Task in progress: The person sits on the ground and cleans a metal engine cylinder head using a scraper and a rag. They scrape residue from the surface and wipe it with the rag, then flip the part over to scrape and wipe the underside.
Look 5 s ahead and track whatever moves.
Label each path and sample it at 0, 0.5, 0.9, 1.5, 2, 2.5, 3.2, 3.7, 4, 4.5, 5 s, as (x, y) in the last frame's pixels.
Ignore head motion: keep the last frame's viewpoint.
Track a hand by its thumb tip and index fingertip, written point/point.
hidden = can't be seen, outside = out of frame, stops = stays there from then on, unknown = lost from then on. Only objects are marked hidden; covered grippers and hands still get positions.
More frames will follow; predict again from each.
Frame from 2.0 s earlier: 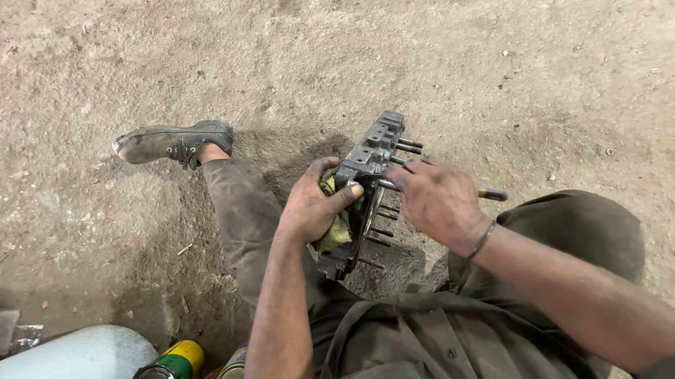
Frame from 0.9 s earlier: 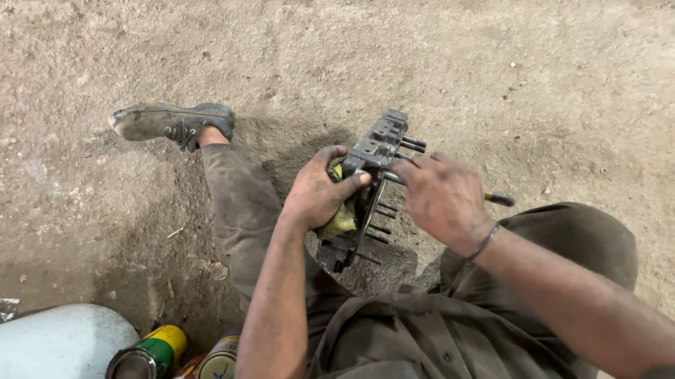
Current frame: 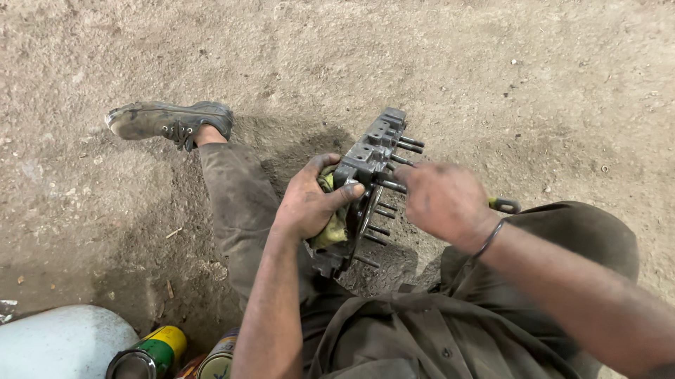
gray metal cylinder head with studs: (361, 189) (362, 189) (362, 190) (361, 191) (363, 189) (366, 190) (360, 187) (364, 187) (367, 187) (372, 185) (370, 179)
metal scraper with yellow handle: (449, 193) (448, 196) (435, 198) (434, 196) (427, 202) (432, 203) (429, 219) (430, 222) (436, 214) (430, 218) (420, 228)
dirty yellow rag: (329, 217) (324, 217) (326, 217) (327, 218) (330, 215) (331, 211) (337, 198) (349, 182) (349, 186) (346, 183) (337, 185)
left hand: (364, 194)/(336, 160) (358, 197)/(334, 160) (359, 198)/(335, 161) (361, 197)/(333, 160) (365, 192)/(332, 157) (361, 181)/(333, 153) (364, 155)/(332, 138) (372, 138)/(343, 135) (370, 139)/(340, 136) (368, 137)/(337, 126) (359, 136)/(332, 136)
right hand: (425, 188)/(405, 177) (418, 186)/(403, 180) (418, 190)/(405, 185) (419, 190)/(404, 184) (407, 196)/(395, 187) (417, 201)/(411, 192) (405, 214)/(398, 198) (411, 222)/(405, 214) (417, 209)/(411, 197) (413, 216)/(404, 206) (399, 227)/(393, 223)

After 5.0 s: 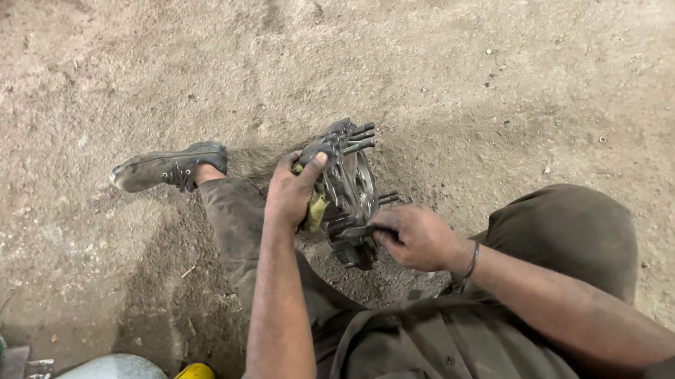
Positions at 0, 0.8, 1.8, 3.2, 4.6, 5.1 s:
gray metal cylinder head with studs: (345, 194) (325, 203) (364, 194) (361, 187) (367, 201) (378, 187)
metal scraper with yellow handle: (395, 232) (420, 200) (416, 211) (415, 213) (406, 210) (443, 184)
dirty yellow rag: (314, 205) (266, 244) (341, 238) (387, 176) (342, 183) (347, 177)
left hand: (322, 157)/(304, 161) (258, 194)/(268, 199) (327, 217)/(338, 194) (409, 192)/(376, 162) (359, 177)/(342, 166) (356, 168)/(339, 155)
right hand: (375, 234)/(370, 232) (403, 192)/(403, 192) (397, 198)/(391, 203) (395, 206)/(387, 192) (389, 220)/(390, 187) (416, 194)/(422, 187)

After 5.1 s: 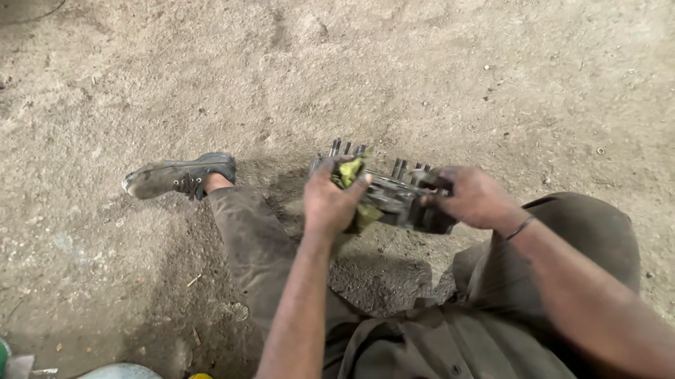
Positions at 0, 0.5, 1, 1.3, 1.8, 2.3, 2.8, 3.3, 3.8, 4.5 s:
gray metal cylinder head with studs: (385, 196) (407, 178) (411, 164) (410, 158) (401, 172) (401, 173) (405, 161) stops
metal scraper with yellow handle: (448, 192) (485, 166) (478, 137) (486, 140) (469, 126) (452, 116) (499, 112) (480, 161) (476, 165) (477, 178)
dirty yellow rag: (355, 186) (408, 181) (356, 183) (367, 180) (375, 211) (354, 186) (370, 161) (366, 154) stops
left hand: (364, 178)/(347, 165) (414, 176)/(399, 162) (358, 175)/(347, 162) (363, 152)/(354, 143) (371, 195)/(366, 200) (357, 173)/(340, 170) (378, 156)/(365, 143) (372, 153)/(361, 138) stops
right hand: (422, 202)/(427, 196) (462, 159)/(470, 162) (458, 134)/(463, 138) (462, 130)/(463, 131) (442, 122)/(451, 123) (427, 122)/(426, 117) (483, 86)/(469, 100) (463, 148)/(470, 159) (455, 150)/(463, 163) (453, 154)/(459, 168)

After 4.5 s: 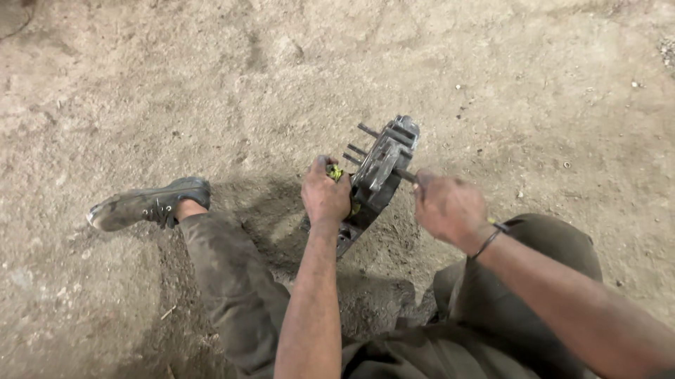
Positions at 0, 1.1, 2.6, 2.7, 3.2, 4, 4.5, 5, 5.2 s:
metal scraper with yellow handle: (445, 198) (441, 185) (444, 183) (442, 192) (445, 182) (440, 185) (442, 177) (442, 179) (445, 171)
right hand: (422, 175)/(428, 188) (422, 180)/(431, 188) (423, 173)/(427, 182) (418, 174)/(428, 186) (423, 168)/(433, 184) (418, 177)/(428, 186) (425, 171)/(433, 175) (425, 177)/(426, 181) (425, 164)/(431, 168)

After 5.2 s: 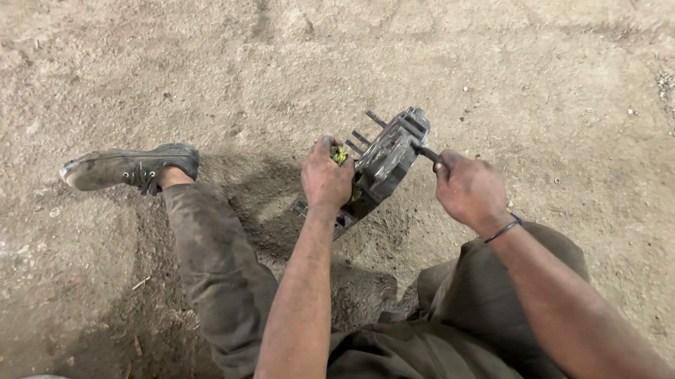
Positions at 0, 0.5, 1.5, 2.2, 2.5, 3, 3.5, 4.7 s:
metal scraper with yellow handle: (458, 175) (465, 183) (447, 209) (423, 228) (438, 207) (430, 217) (422, 217) (407, 221)
right hand: (440, 164)/(444, 170) (441, 165)/(446, 172) (419, 181)/(428, 192) (398, 213)/(403, 220) (411, 189)/(423, 197) (401, 192)/(411, 183) (401, 203)/(408, 202) (388, 210)/(394, 215)

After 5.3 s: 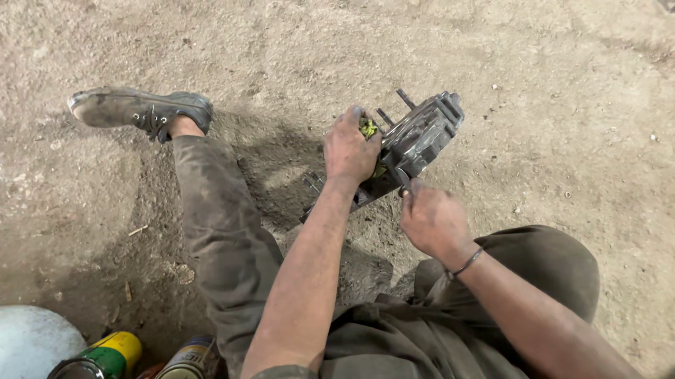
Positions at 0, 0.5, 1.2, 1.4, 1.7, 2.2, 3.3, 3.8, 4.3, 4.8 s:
metal scraper with yellow handle: (425, 217) (422, 217) (421, 213) (421, 212) (419, 213) (402, 224) (410, 238) (409, 238) (405, 235) (400, 230)
dirty yellow rag: (370, 135) (368, 135) (371, 135) (372, 136) (370, 137) (365, 161) (364, 164) (367, 165) stops
left hand: (378, 137)/(365, 124) (378, 135)/(363, 120) (380, 135)/(362, 118) (380, 135)/(361, 116) (382, 133)/(362, 122) (365, 136)/(360, 143) (373, 140)/(362, 140) (373, 140)/(363, 138) stops
right hand: (404, 193)/(413, 198) (403, 195)/(412, 201) (413, 202)/(412, 196) (413, 206)/(413, 197) (412, 203)/(409, 194) (396, 216)/(395, 200) (392, 192)/(392, 210) (387, 195)/(389, 211) (380, 194)/(385, 211) (378, 194)/(387, 224)

